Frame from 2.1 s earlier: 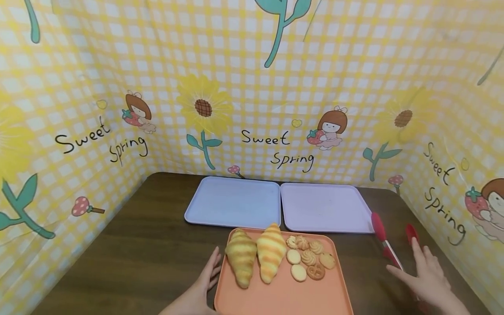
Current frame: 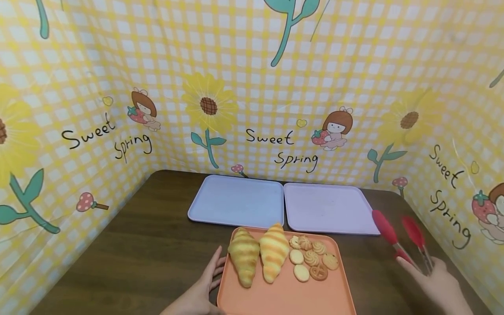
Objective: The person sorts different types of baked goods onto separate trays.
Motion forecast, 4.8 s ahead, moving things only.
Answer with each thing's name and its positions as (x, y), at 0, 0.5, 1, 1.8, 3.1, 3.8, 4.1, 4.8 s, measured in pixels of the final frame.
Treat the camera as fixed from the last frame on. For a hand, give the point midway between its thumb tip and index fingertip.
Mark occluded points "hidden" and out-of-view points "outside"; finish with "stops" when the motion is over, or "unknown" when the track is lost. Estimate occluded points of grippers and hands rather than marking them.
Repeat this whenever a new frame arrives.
red-tipped metal tongs: (413, 252) (383, 245) (355, 254) (340, 283) (337, 279) stops
right hand: (406, 259) (378, 249) (352, 260) (341, 287) (341, 286) (342, 288) (340, 287) (337, 284)

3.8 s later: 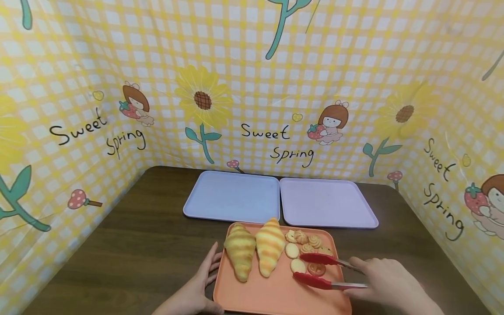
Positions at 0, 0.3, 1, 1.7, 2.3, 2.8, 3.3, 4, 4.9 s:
red-tipped metal tongs: (334, 273) (333, 272) (332, 272) (331, 256) (329, 231) (327, 217) (324, 203) (317, 196) (316, 198)
pale round cookie: (298, 266) (298, 265) (295, 266) (293, 248) (293, 224) (295, 209) (295, 194) (294, 187) (296, 189)
right hand: (338, 281) (336, 281) (333, 278) (332, 259) (329, 235) (327, 222) (323, 209) (315, 202) (314, 205)

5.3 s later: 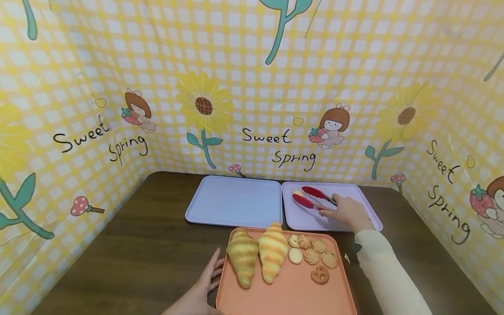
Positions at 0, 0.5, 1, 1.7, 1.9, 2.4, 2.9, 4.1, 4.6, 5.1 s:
red-tipped metal tongs: (319, 201) (321, 202) (325, 209) (332, 229) (336, 239) (347, 264) (352, 279) (355, 284) (354, 282) (349, 267)
brown pretzel-shaped cookie: (320, 275) (320, 275) (320, 275) (320, 275) (320, 275) (320, 275) (320, 275) (320, 275) (319, 273) (313, 256)
right hand: (317, 207) (319, 208) (323, 213) (332, 236) (335, 245) (349, 268) (355, 286) (358, 292) (358, 289) (351, 275)

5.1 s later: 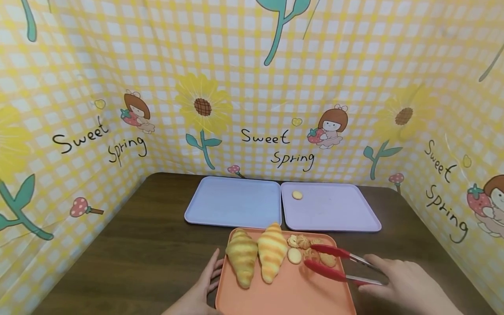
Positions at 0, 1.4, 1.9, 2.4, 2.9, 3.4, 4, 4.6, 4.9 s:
red-tipped metal tongs: (347, 267) (336, 218) (336, 201) (334, 196) (330, 200) (331, 202) (332, 203) (333, 202) (333, 207)
brown pretzel-shaped cookie: (312, 255) (305, 211) (309, 190) (313, 184) (314, 192) stops
right hand: (349, 274) (336, 222) (336, 209) (332, 204) (327, 206) (328, 209) (329, 208) (331, 209) (331, 214)

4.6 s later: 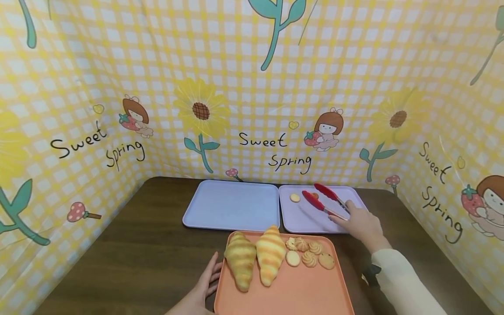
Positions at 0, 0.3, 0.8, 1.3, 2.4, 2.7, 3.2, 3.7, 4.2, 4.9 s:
red-tipped metal tongs: (331, 204) (330, 209) (332, 226) (332, 243) (325, 265) (325, 264) (322, 264) (322, 269) (321, 267) (326, 262)
right hand: (328, 211) (328, 215) (330, 232) (330, 249) (327, 271) (327, 269) (324, 268) (324, 272) (323, 271) (327, 266)

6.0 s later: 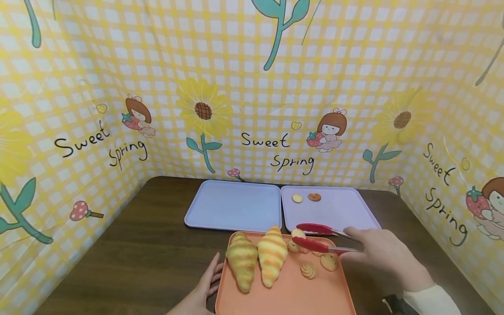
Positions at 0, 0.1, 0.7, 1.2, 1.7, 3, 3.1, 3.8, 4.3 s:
red-tipped metal tongs: (330, 240) (331, 238) (337, 227) (342, 221) (349, 213) (348, 206) stops
pale round cookie: (298, 234) (299, 231) (307, 218) (314, 211) (323, 201) (331, 195) stops
right hand: (330, 244) (331, 242) (337, 234) (341, 227) (347, 219) stops

